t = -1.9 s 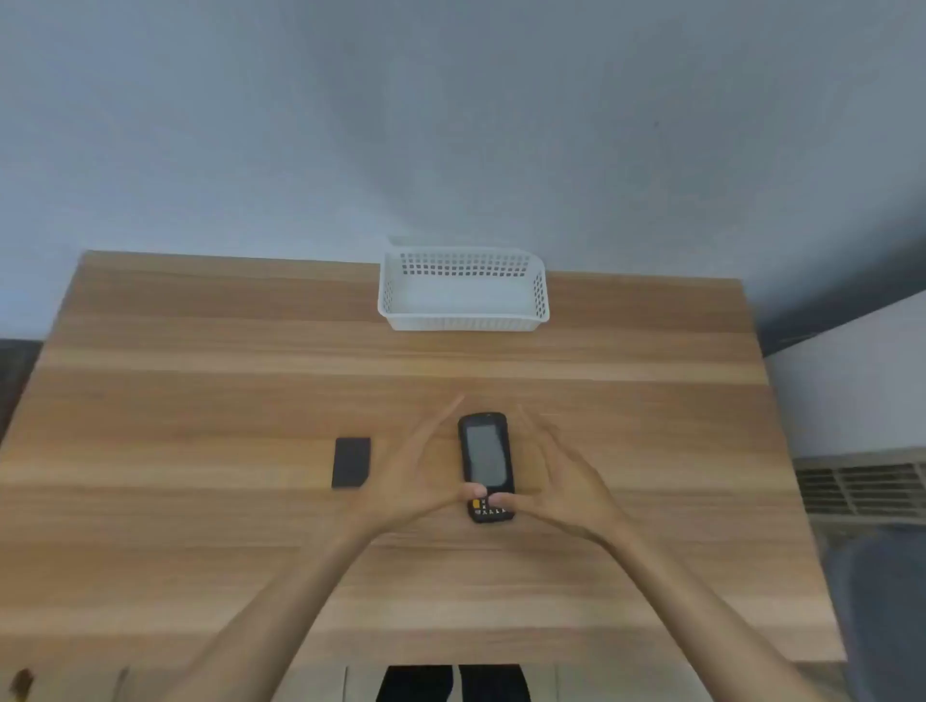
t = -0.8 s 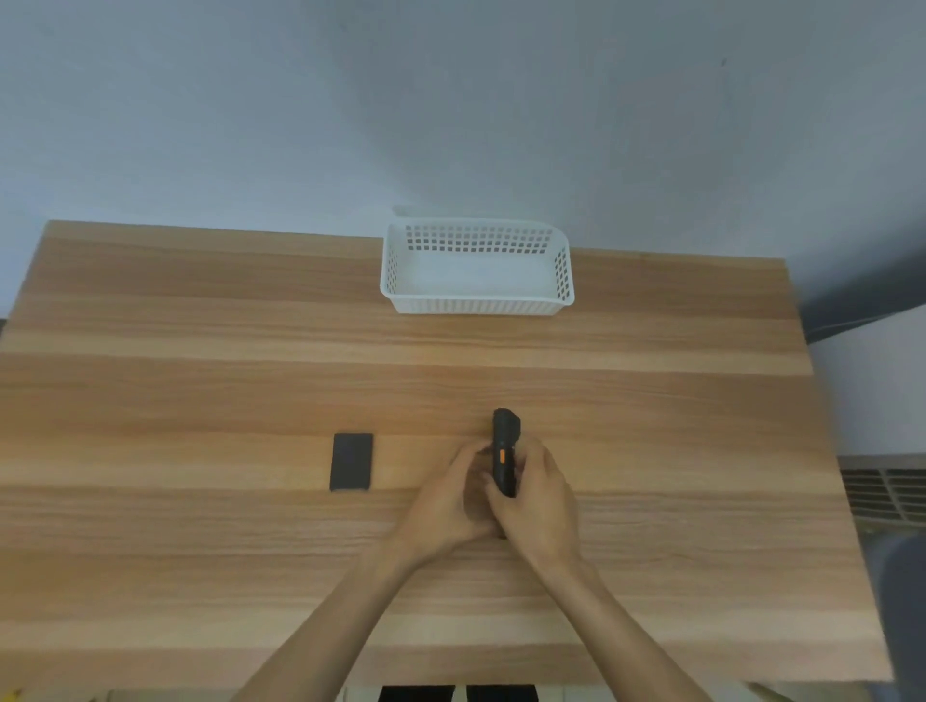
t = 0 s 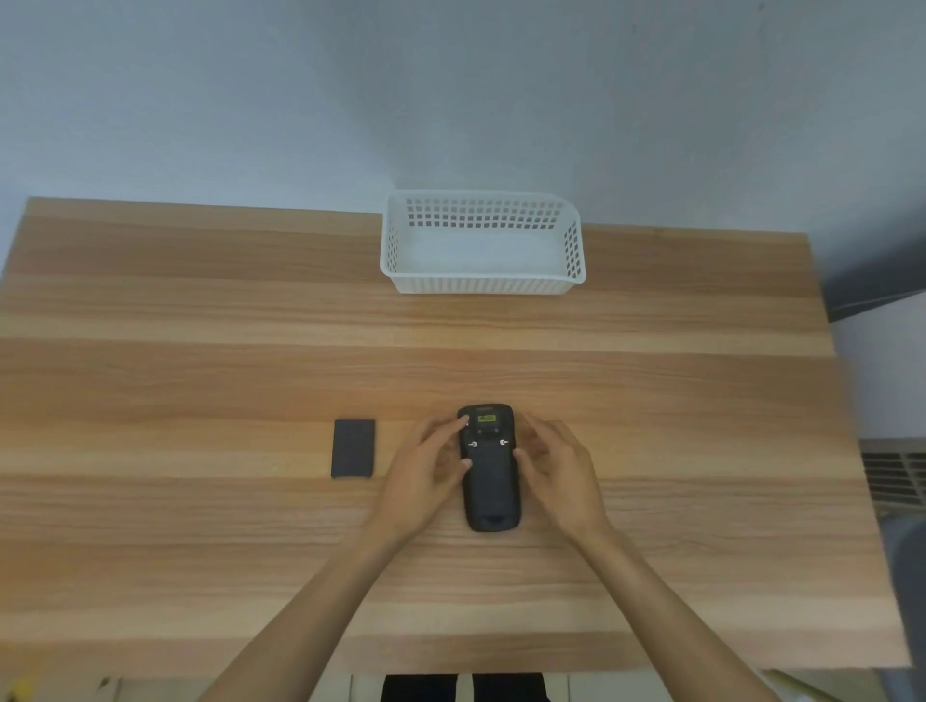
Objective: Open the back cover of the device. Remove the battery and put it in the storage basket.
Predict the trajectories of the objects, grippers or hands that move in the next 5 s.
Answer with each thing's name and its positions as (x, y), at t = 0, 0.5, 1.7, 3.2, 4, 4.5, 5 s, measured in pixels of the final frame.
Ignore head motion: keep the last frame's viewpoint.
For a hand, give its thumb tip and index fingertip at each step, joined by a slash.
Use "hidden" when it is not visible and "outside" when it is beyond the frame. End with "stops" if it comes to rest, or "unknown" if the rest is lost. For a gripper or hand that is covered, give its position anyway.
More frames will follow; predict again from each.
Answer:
black back cover: (492, 483) (492, 483) (492, 483) (517, 498) (647, 477) (640, 486) (640, 486)
left hand: (467, 458)/(468, 415) (473, 440)/(474, 402) (475, 433)/(474, 416) (469, 433)/(477, 410) (490, 470)/(472, 403) (488, 508)/(470, 411) (489, 513)/(472, 410)
right hand: (519, 448)/(519, 407) (513, 444)/(508, 398) (509, 438)/(508, 402) (502, 504)/(502, 485) (644, 530)/(639, 499) (550, 481)/(551, 452) (509, 514)/(507, 453)

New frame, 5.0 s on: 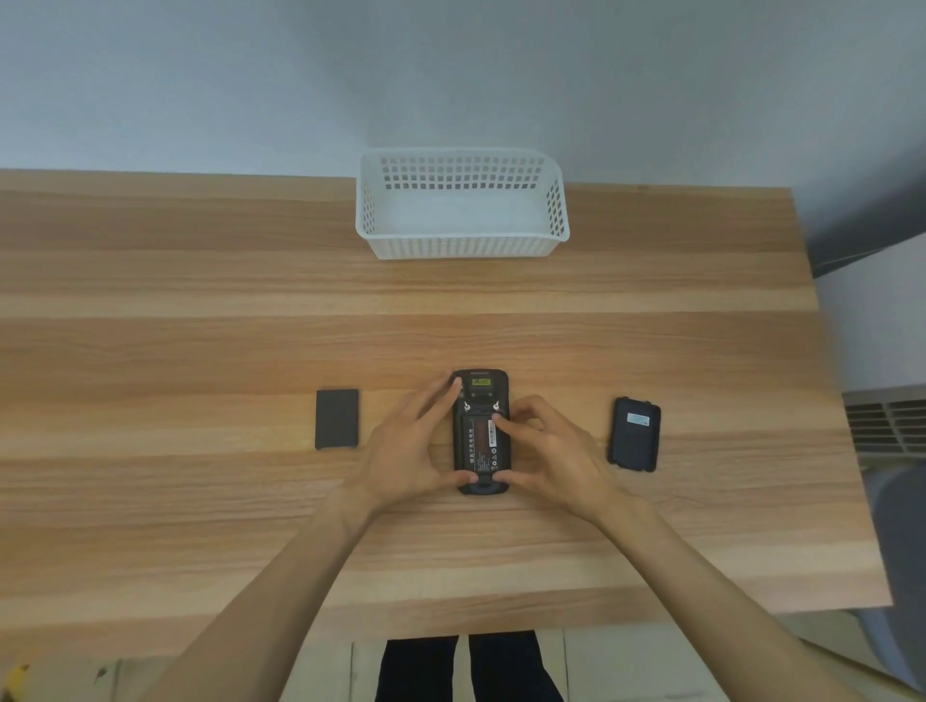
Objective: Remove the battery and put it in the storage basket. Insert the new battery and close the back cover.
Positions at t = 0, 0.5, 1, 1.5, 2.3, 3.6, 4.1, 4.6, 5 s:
flat black battery: (482, 443) (482, 443) (481, 442) (482, 442) (500, 289) (478, 212) stops
flat black battery: (337, 418) (337, 418) (337, 418) (337, 418) (337, 418) (337, 418) (334, 416) (441, 457) (490, 451)
left hand: (479, 476)/(458, 375) (480, 476)/(459, 377) (477, 461)/(461, 374) (485, 483)/(459, 376) (483, 445)/(461, 377) (422, 417)/(414, 387) (356, 426)/(323, 387) (457, 471)/(454, 441) (489, 453)/(474, 412)
right hand: (499, 477)/(495, 416) (499, 474)/(500, 430) (498, 465)/(498, 432) (501, 475)/(501, 430) (513, 294)/(509, 285) (491, 248)/(487, 221) (540, 413)/(530, 378) (468, 479)/(444, 422) (498, 464)/(494, 438)

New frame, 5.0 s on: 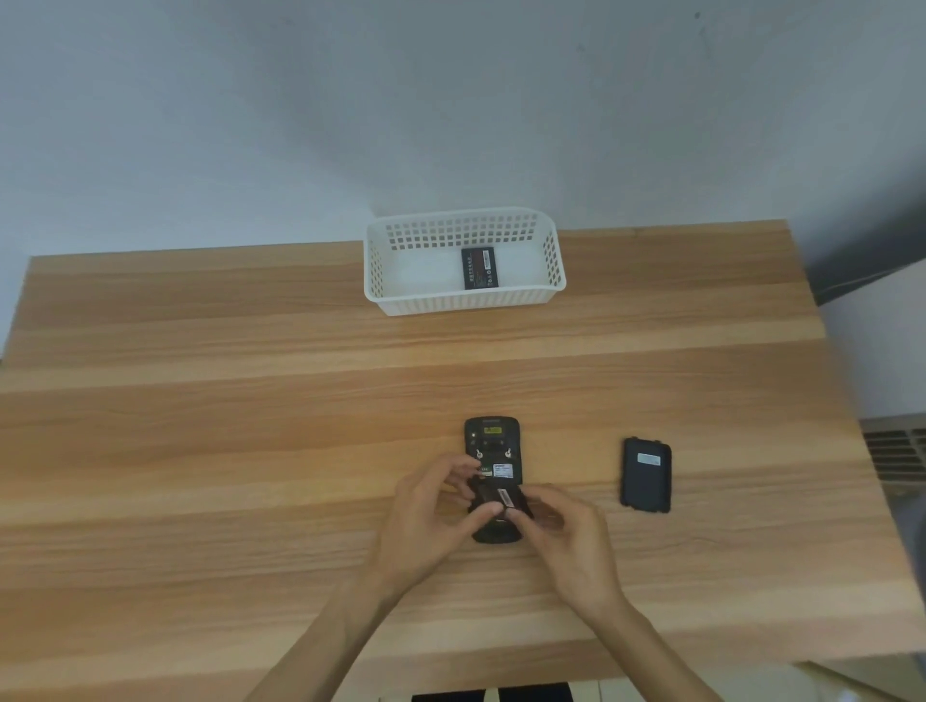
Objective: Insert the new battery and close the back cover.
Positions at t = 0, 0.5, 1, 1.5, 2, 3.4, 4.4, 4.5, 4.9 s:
black back cover: (645, 475) (645, 475) (645, 475) (645, 475) (645, 475) (635, 432) (492, 473) (493, 477) (496, 495)
flat black battery: (499, 502) (506, 507) (499, 498) (494, 492) (495, 488) (481, 509) (481, 509) (481, 509) hidden
left hand: (498, 505)/(482, 463) (515, 543)/(494, 467) (503, 532)/(490, 487) (490, 523)/(478, 482) (496, 521)/(484, 494) (483, 482)/(481, 487) (481, 475)/(478, 462) (481, 480)/(477, 470) (483, 500)/(480, 488)
right hand: (508, 513)/(503, 488) (511, 520)/(529, 482) (505, 512)/(514, 469) (504, 527)/(501, 469) (509, 515)/(501, 477) (633, 427)/(637, 431) (508, 461)/(510, 413) (506, 469)/(500, 435) (511, 489)/(507, 462)

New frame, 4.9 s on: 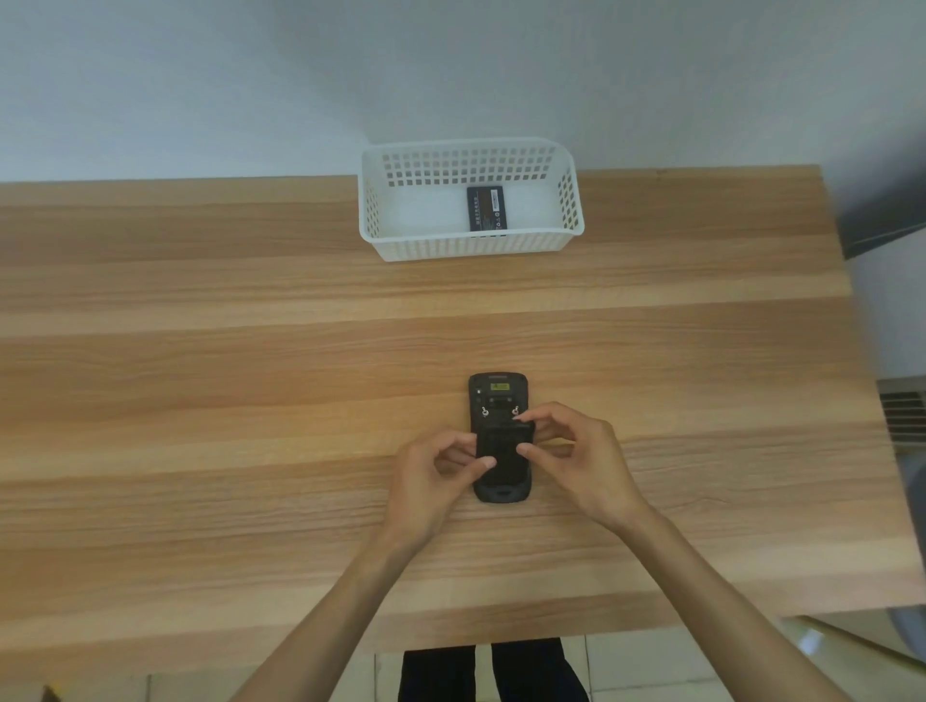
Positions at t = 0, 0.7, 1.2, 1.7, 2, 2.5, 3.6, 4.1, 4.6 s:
left hand: (490, 460)/(486, 446) (494, 463)/(482, 430) (493, 467)/(488, 420) (488, 439)/(484, 440) (488, 429)/(481, 435) (488, 420)/(484, 410) (490, 417)/(480, 412) (483, 419)/(468, 438) (486, 421)/(467, 450)
right hand: (520, 448)/(517, 420) (520, 450)/(516, 418) (514, 447)/(510, 407) (516, 442)/(506, 417) (516, 438)/(505, 419) (515, 430)/(515, 411) stops

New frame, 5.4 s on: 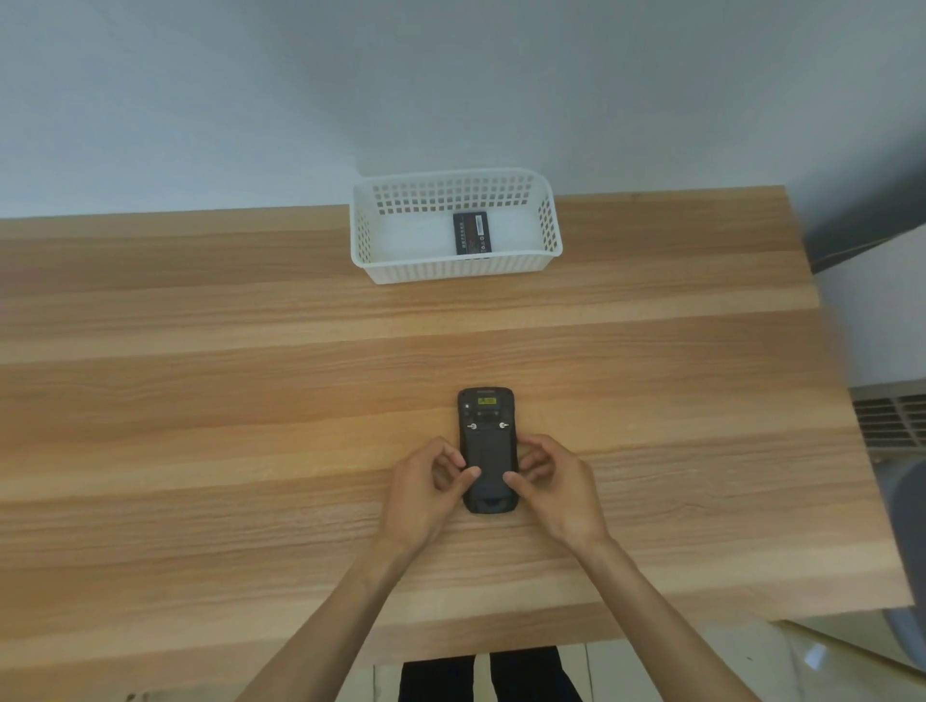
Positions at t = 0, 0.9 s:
left hand: (479, 470)/(462, 469) (481, 490)/(465, 480)
right hand: (505, 477)/(514, 438) (500, 497)/(510, 441)

